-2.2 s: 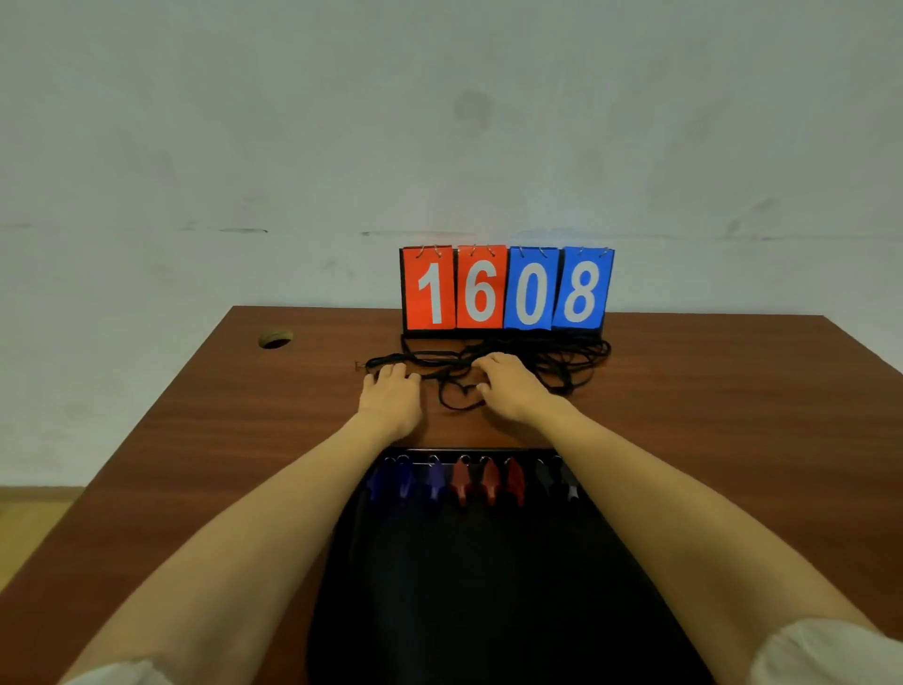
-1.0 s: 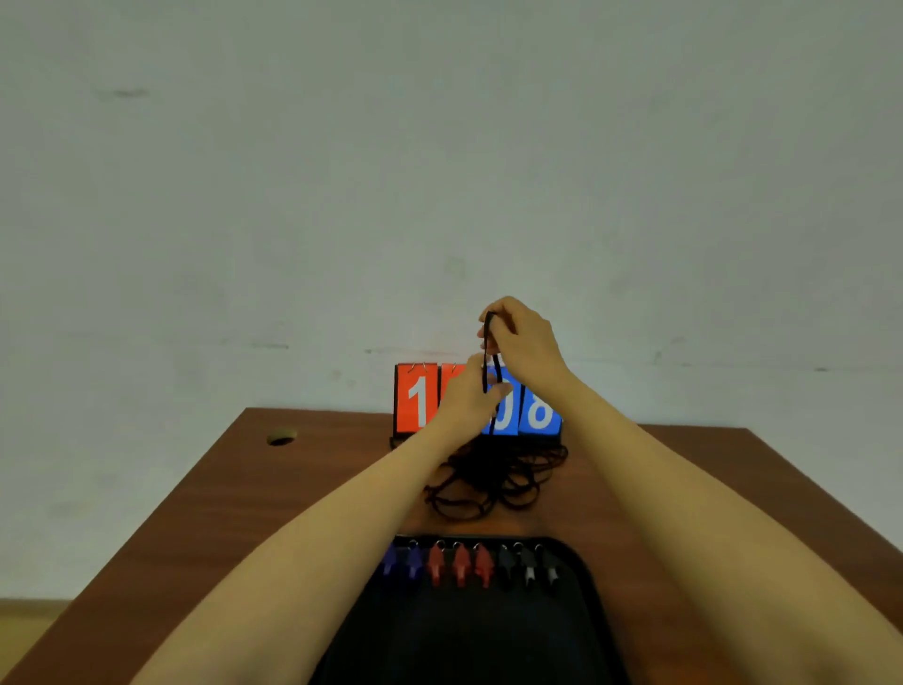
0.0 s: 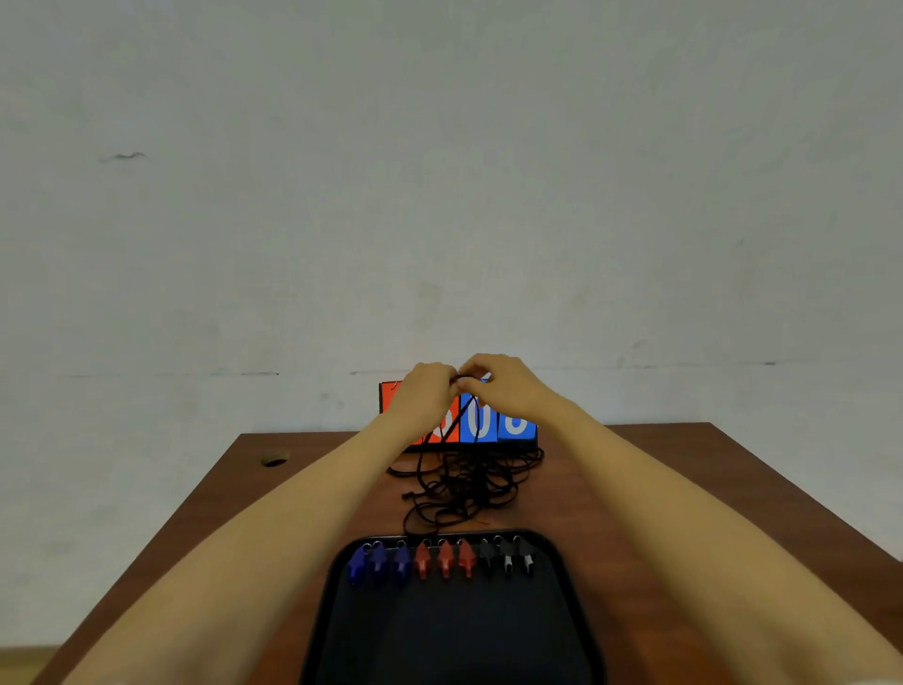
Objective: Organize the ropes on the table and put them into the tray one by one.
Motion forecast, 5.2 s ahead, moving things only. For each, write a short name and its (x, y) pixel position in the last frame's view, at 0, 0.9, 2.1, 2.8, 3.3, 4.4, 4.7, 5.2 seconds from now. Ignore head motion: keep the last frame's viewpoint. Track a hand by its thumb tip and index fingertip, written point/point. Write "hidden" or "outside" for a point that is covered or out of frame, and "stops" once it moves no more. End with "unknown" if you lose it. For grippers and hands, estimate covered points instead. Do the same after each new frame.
black lanyard rope: (454, 410) (494, 414) (451, 541) (458, 664) (462, 680) (454, 678) stops
left hand: (461, 377)/(451, 395) (490, 352)/(502, 364) (326, 553)/(325, 559) (312, 650)/(310, 663) (321, 668)/(333, 649) (437, 525)/(434, 515) (438, 501)/(431, 499) (441, 511)/(436, 491)
right hand: (460, 379)/(456, 373) (487, 295)/(484, 300) (581, 514)/(583, 536) (604, 638)/(616, 655) (601, 637)/(606, 629) (481, 519)/(478, 510) (458, 504)/(461, 502) (474, 493)/(469, 494)

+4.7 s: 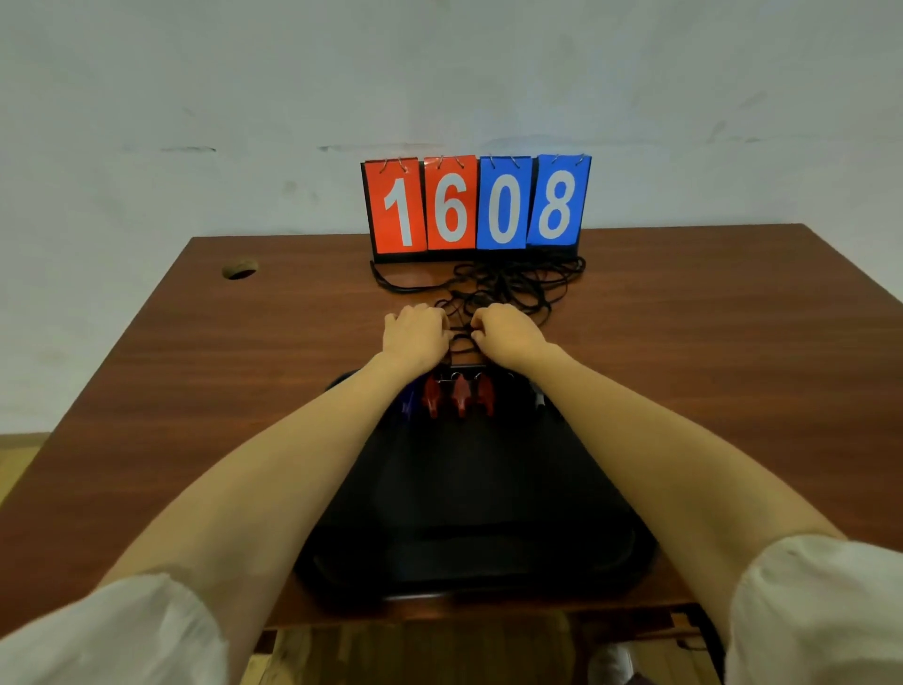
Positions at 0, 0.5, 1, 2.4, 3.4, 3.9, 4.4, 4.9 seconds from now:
black lanyard rope: hidden (472, 320) (471, 233) (476, 298) (475, 471) (478, 527) (473, 524) (473, 520)
left hand: (449, 328)/(441, 324) (454, 338)/(446, 314) (461, 234)/(457, 256) (375, 217)/(375, 227) (300, 474)/(299, 487) (303, 514)/(292, 525) (279, 515)/(288, 512) (354, 545)/(354, 504)
right hand: (475, 330)/(479, 326) (497, 317)/(490, 318) (528, 206)/(518, 186) (629, 181)/(600, 175) (678, 448)/(676, 485) (649, 507)/(664, 533) (648, 499)/(644, 509) (612, 516)/(592, 481)

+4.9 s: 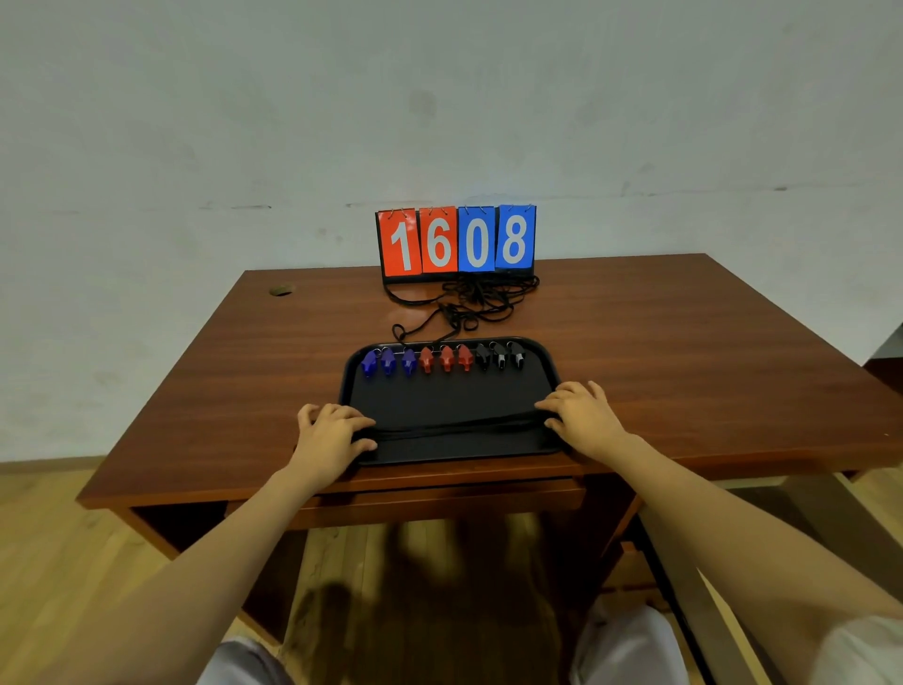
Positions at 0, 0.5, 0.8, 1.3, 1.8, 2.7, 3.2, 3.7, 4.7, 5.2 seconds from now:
black lanyard rope: hidden hidden hidden hidden (448, 314) (454, 263) (455, 232) (438, 208) (447, 199) (449, 142)
left hand: (375, 434)/(374, 416) (354, 427)/(370, 423) (379, 434)/(384, 415) (427, 344)/(429, 337) (438, 304)/(428, 307) (455, 255)/(455, 242) (453, 209)/(459, 225) (445, 198)/(450, 209) (429, 200)/(429, 211) (357, 154)/(360, 159)
right hand: (547, 417)/(535, 401) (557, 417)/(553, 415) (553, 422)/(548, 409) (495, 341)/(495, 330) (450, 294)/(450, 296) (455, 236)/(447, 231) (479, 211)/(464, 198) (450, 222)/(450, 201) (478, 187)/(475, 194) (545, 113)/(543, 121)

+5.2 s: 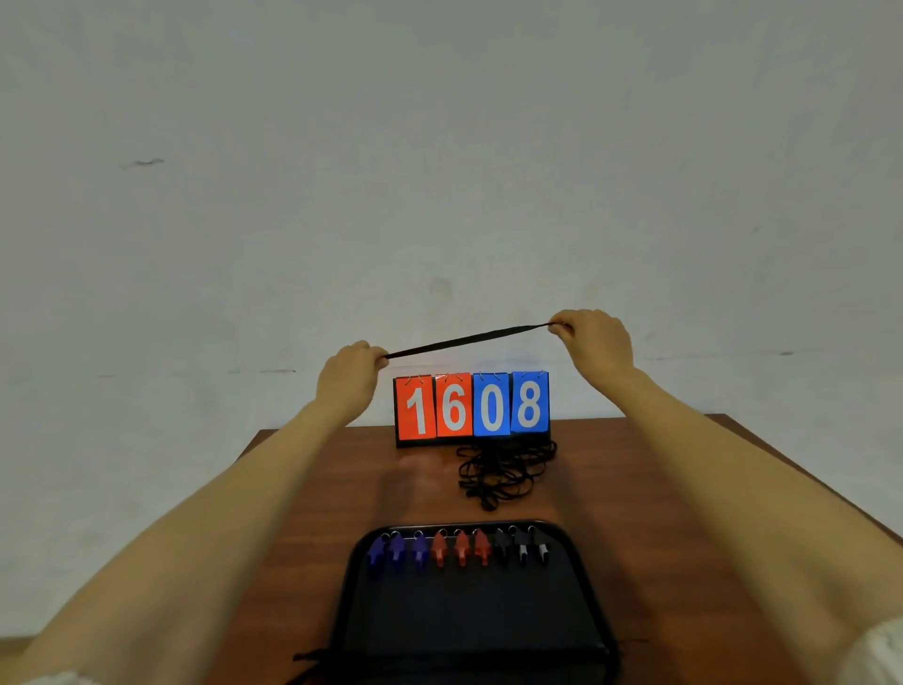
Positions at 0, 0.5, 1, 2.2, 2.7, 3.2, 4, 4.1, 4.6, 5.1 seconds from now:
black lanyard rope: (466, 340) (469, 443) (472, 585) (471, 652) stops
black lanyard rope: hidden hidden hidden hidden hidden hidden (477, 486) (478, 489) (491, 461) (495, 437)
left hand: (380, 352)/(382, 352) (358, 460)/(347, 464) (338, 585)/(331, 596) (321, 636)/(323, 635) (395, 664)/(395, 628) (435, 632)/(433, 592) (461, 488)/(470, 475) (458, 495)/(471, 484) (465, 476)/(457, 457) (456, 389)/(462, 393)
right hand: (554, 319)/(553, 322) (588, 430)/(586, 433) (610, 574)/(611, 588) (607, 634)/(622, 638) (588, 654)/(578, 625) (555, 619)/(548, 575) (478, 497)/(489, 493) (483, 493)/(490, 493) (507, 433)/(502, 435) (541, 395)/(536, 400)

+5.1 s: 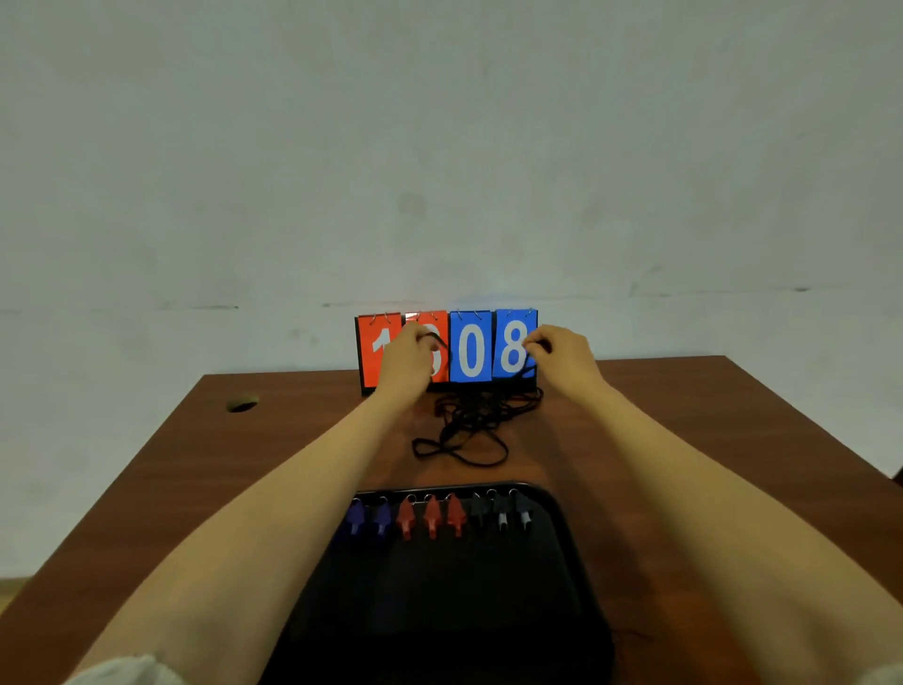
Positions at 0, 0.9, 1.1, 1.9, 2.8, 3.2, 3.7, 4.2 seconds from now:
black lanyard rope: (473, 393) (465, 353) (465, 355) (426, 327) (406, 398) (402, 361) (445, 363) (447, 474)
left hand: (425, 335)/(433, 340) (440, 367)/(441, 376) (411, 366)/(410, 370) (442, 286)/(447, 290) (444, 336)/(441, 296) (408, 358)/(415, 366) (351, 389)/(356, 401) (291, 498)/(292, 495)
right hand: (531, 341)/(525, 347) (574, 310)/(551, 311) (595, 320)/(572, 317) (482, 326)/(478, 292) (478, 324)/(471, 329) (567, 279)/(557, 289) (619, 310)/(608, 319) (627, 446)/(618, 454)

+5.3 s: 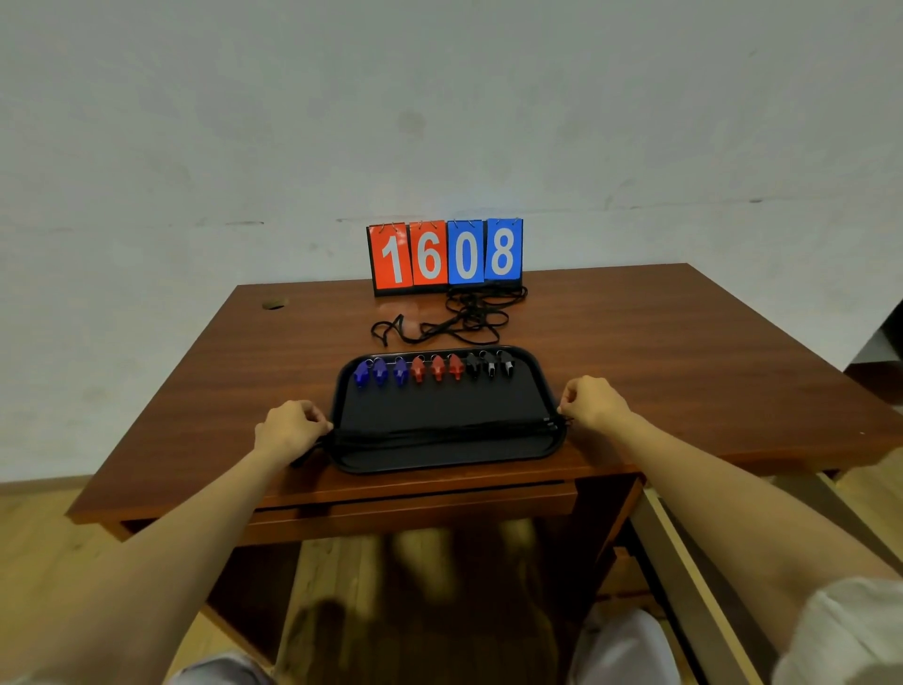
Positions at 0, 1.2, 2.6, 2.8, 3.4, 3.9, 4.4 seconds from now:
black lanyard rope: (477, 325) (477, 325) (478, 310) (465, 315) (458, 239) (474, 144) (456, 195)
left hand: (331, 421)/(324, 429) (413, 407)/(402, 410) (404, 333)/(399, 332) (390, 337)/(387, 334) (472, 224)/(477, 237) (413, 179)/(413, 192) (329, 229)/(344, 224)
right hand: (566, 404)/(567, 414) (499, 405)/(496, 399) (456, 321)/(458, 325) (466, 290)/(463, 297) (484, 169)/(477, 177) (591, 93)/(585, 78) (606, 170)/(594, 174)

